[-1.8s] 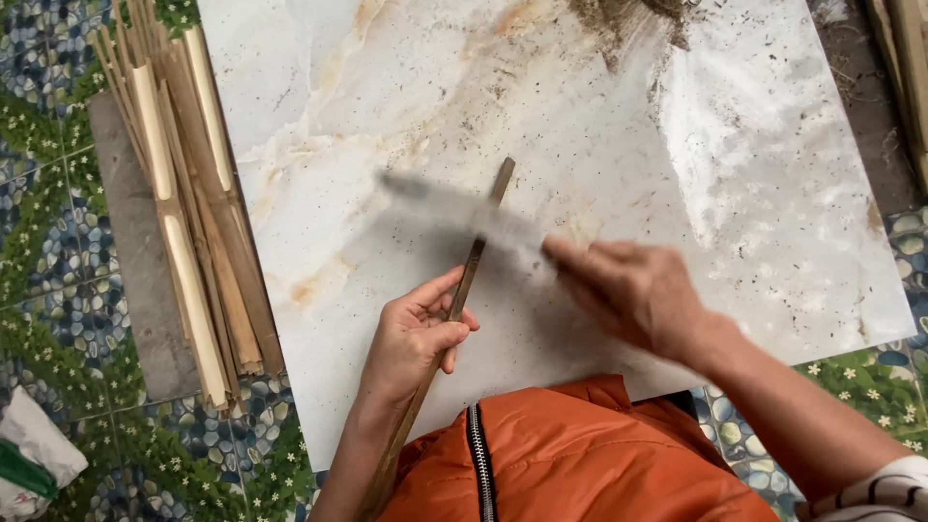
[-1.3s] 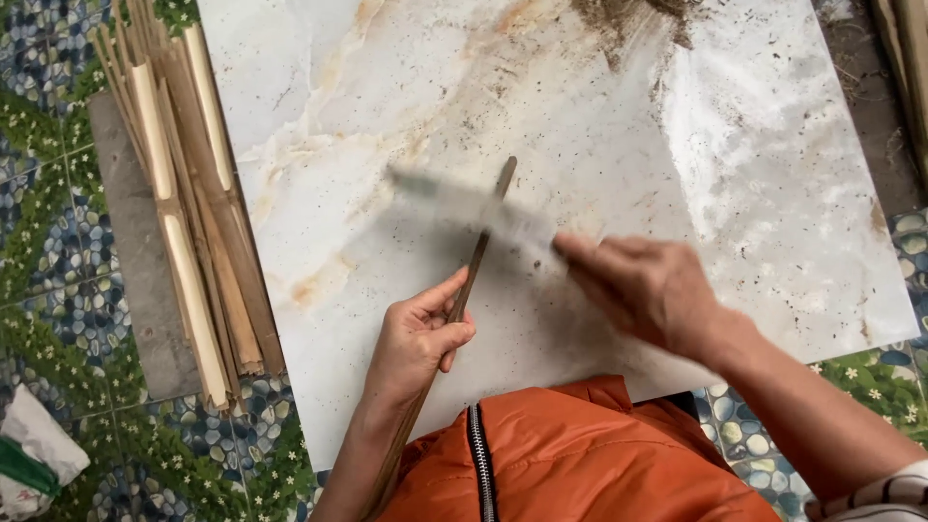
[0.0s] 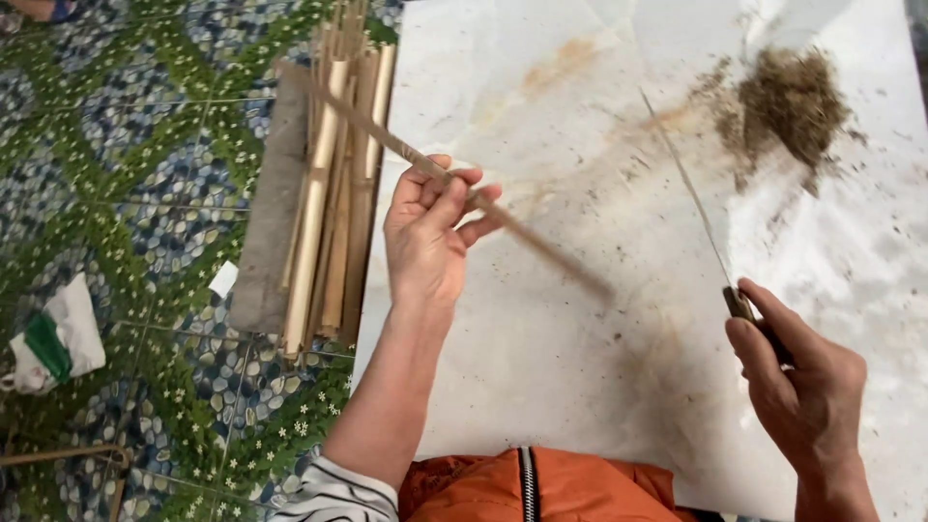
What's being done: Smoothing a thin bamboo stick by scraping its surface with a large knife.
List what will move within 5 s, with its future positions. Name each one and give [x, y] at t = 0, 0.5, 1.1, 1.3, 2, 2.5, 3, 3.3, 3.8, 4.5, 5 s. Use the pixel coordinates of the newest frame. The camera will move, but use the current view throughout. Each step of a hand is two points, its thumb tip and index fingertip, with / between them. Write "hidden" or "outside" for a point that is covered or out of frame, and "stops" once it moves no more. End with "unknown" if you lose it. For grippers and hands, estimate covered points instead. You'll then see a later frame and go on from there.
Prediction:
thin bamboo stick: [450, 181] [490, 239] [550, 243] [554, 244] [564, 244] [569, 251] [576, 254] stops
large steel knife: [712, 244] [633, 256] [561, 242] [534, 264] [573, 245] [545, 272] [580, 242] [559, 263] [606, 229] [604, 235] [564, 262]
left hand: [460, 180]/[447, 165] [414, 254]/[411, 216] [467, 284]/[465, 280] [472, 288]/[473, 284] [479, 294]/[479, 290] [489, 307]/[492, 302] [503, 316]/[499, 304] [501, 315]/[498, 303] [501, 317]/[501, 308] [501, 318]/[500, 309] [509, 322]/[508, 312]
right hand: [739, 327]/[749, 289] [664, 340]/[665, 301] [612, 331]/[606, 289] [596, 352]/[587, 310] [617, 323]/[613, 287] [596, 358]/[591, 316] [621, 333]/[623, 300] [604, 355]/[613, 310] [636, 318]/[634, 286] [637, 316]/[641, 323] [618, 352]/[611, 338]

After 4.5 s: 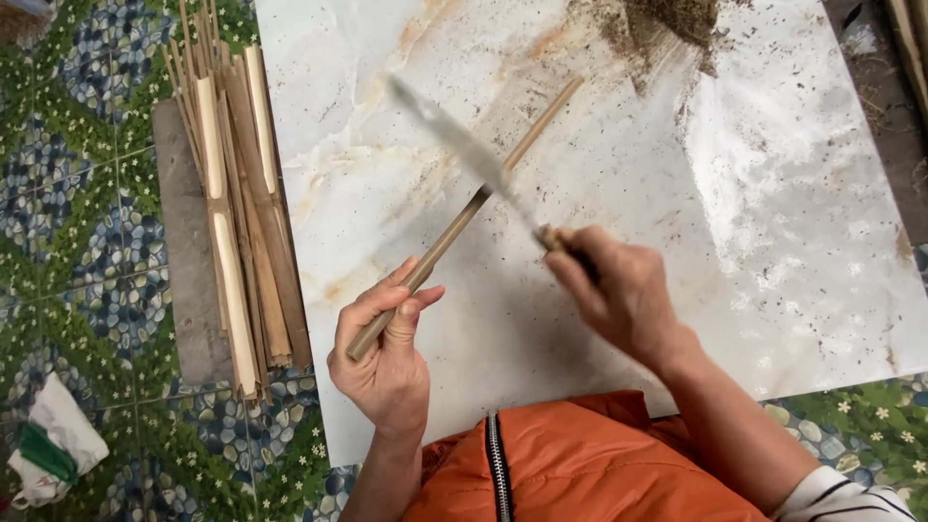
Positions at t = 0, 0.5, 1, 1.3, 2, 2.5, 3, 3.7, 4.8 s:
large steel knife: [500, 183] [460, 225] [490, 189] [472, 202] [497, 179] [510, 169] [447, 239] [441, 239] [463, 212]
right hand: [554, 255]/[563, 260] [536, 300]/[531, 286] [547, 265]/[551, 254] [536, 281]/[540, 270] [549, 253]/[548, 253] [564, 242]/[567, 247] [520, 314]/[525, 288] [515, 314]/[523, 292] [526, 286]/[519, 269]

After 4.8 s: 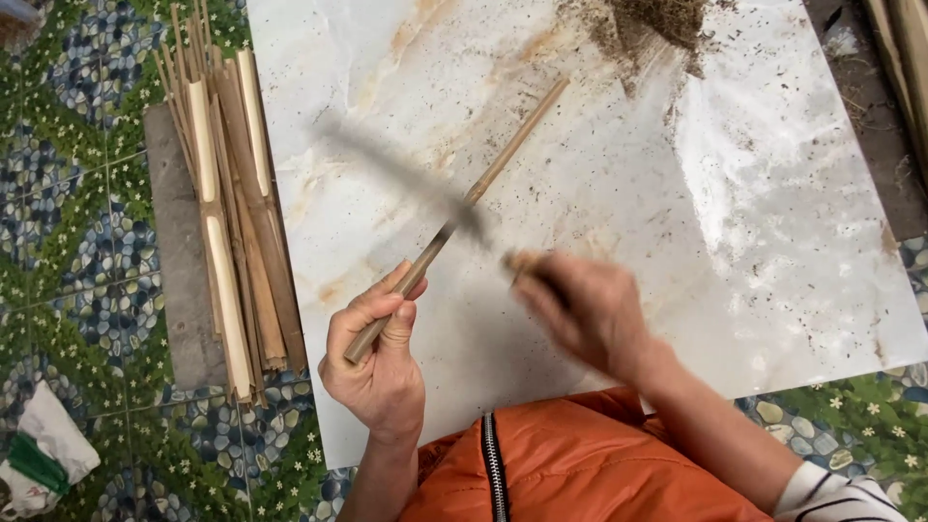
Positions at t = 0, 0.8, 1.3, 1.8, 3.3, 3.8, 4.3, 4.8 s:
large steel knife: [457, 212] [495, 180] [468, 201] [448, 231] [497, 177] [449, 227] [494, 178] [451, 219]
left hand: [409, 305]/[401, 300] [400, 304]/[387, 296] [397, 301]/[379, 292] [399, 301]/[372, 291] [391, 298]/[371, 299] [390, 306]/[366, 296] stops
right hand: [520, 284]/[513, 268] [542, 253]/[550, 256] [531, 277]/[532, 269] [523, 301]/[525, 297] [542, 256]/[553, 251] [518, 306]/[525, 286] [543, 255]/[551, 258] [516, 295]/[519, 290]

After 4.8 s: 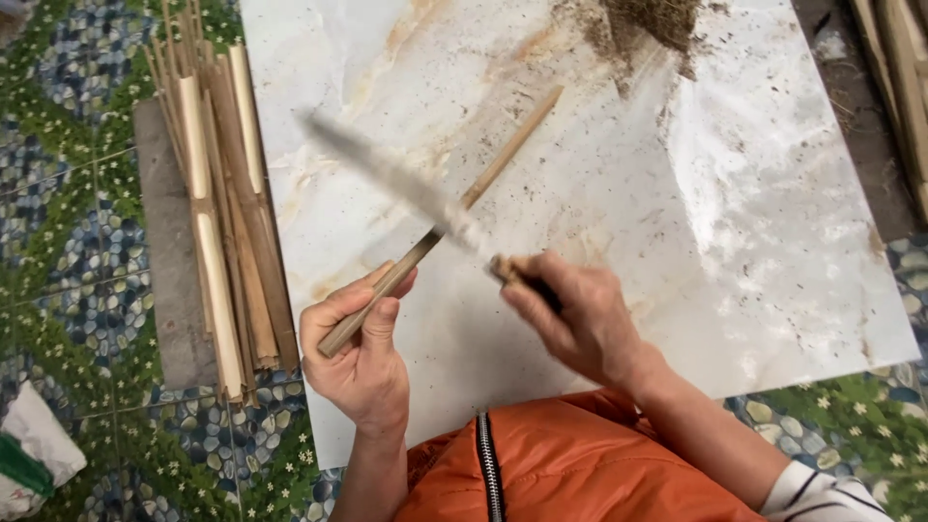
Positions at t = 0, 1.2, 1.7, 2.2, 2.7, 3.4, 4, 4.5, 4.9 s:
thin bamboo stick: [450, 220] [450, 222] [477, 218] [497, 216] [485, 215] [481, 225] [474, 227] [467, 220] [472, 206]
large steel knife: [447, 216] [451, 194] [464, 221] [485, 238] [477, 241] [495, 221] [475, 228] [457, 253] [456, 243]
left hand: [390, 302]/[367, 293] [392, 302]/[377, 306] [375, 305]/[393, 280] [387, 266]/[483, 276] [472, 273]/[485, 271] [470, 286]/[482, 262] [463, 287]/[469, 261] [459, 278]/[472, 292] [465, 283]/[472, 254]
right hand: [512, 293]/[514, 288] [503, 276]/[514, 267] [524, 285]/[533, 277] [553, 285]/[556, 278] [538, 287]/[546, 275] [549, 273]/[552, 262] [524, 273]/[531, 263] [520, 299]/[524, 281] [520, 289]/[522, 271]

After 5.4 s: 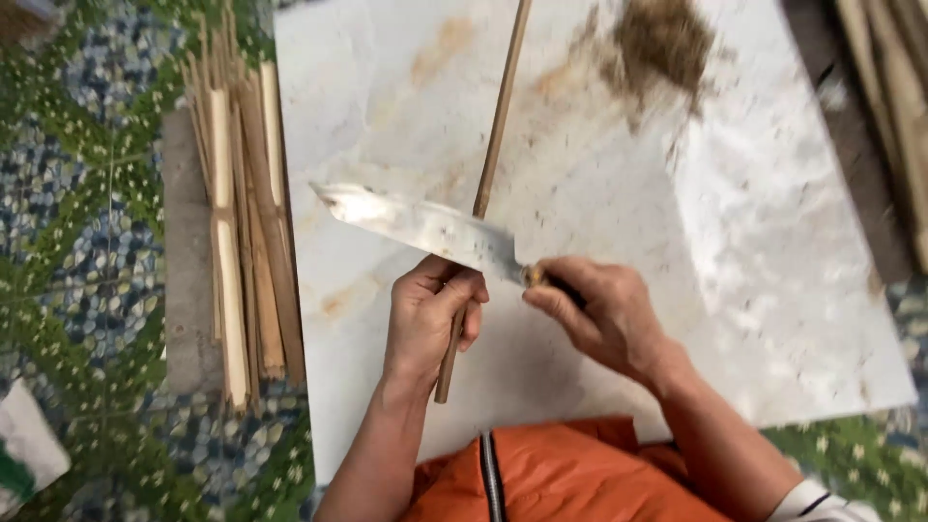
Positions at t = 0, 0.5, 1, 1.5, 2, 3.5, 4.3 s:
thin bamboo stick: [483, 196] [428, 57] [456, 49] [460, 61] [458, 72] [453, 80] [447, 86]
large steel knife: [464, 241] [426, 130] [455, 25] [456, 66] [452, 108] [452, 94] [452, 139]
left hand: [480, 277]/[487, 290] [426, 160]/[448, 213] [438, 154]/[454, 114] [447, 165]/[460, 121] [452, 166]/[466, 161] [453, 145]/[459, 174] [451, 182]/[457, 174]
right hand: [525, 289]/[535, 272] [505, 176]/[514, 167] [520, 121]/[531, 111] [519, 139]/[534, 133] [521, 160]/[528, 153] [510, 145]/[525, 139] [534, 177]/[532, 176]

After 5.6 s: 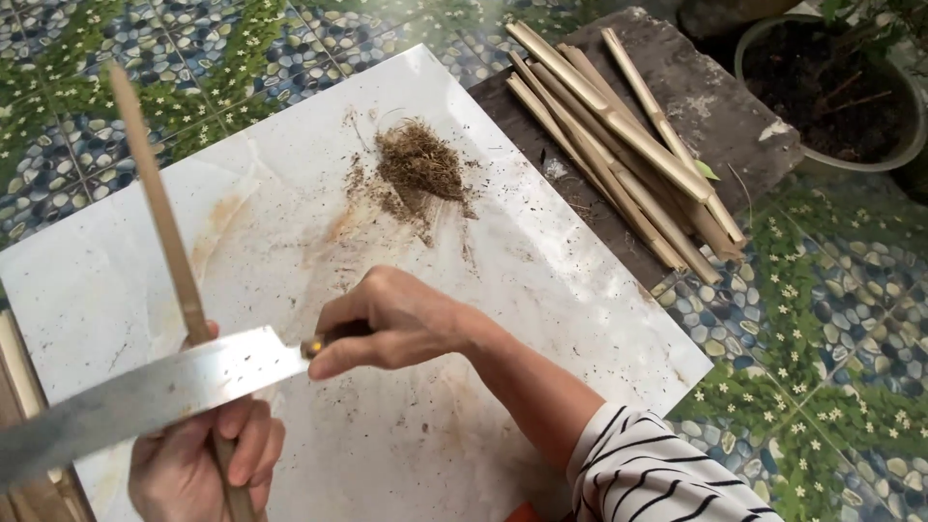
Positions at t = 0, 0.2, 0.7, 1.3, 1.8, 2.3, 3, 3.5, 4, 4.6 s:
thin bamboo stick: [196, 326] [184, 302] [171, 307] [223, 283] [223, 286] [200, 331] [222, 322] [206, 336] [194, 341] [196, 342]
large steel knife: [210, 376] [200, 347] [195, 350] [234, 247] [240, 282] [238, 329] [233, 292] [251, 344] [210, 350] [219, 380]
left hand: [208, 410]/[213, 330] [203, 393]/[206, 351] [194, 392]/[204, 337] [258, 382]/[256, 317] [245, 378]/[252, 310] [223, 383]/[228, 384] [233, 382]/[249, 329] [225, 383]/[244, 431] [213, 388]/[234, 383] [219, 382]/[249, 437]
right hand: [322, 378]/[335, 364] [305, 361]/[312, 340] [289, 373]/[298, 344] [308, 295]/[334, 298] [326, 313]/[350, 311] [326, 339]/[354, 335] [325, 318]/[346, 321] [332, 353]/[355, 351] [302, 360]/[322, 351] [303, 381]/[331, 372]

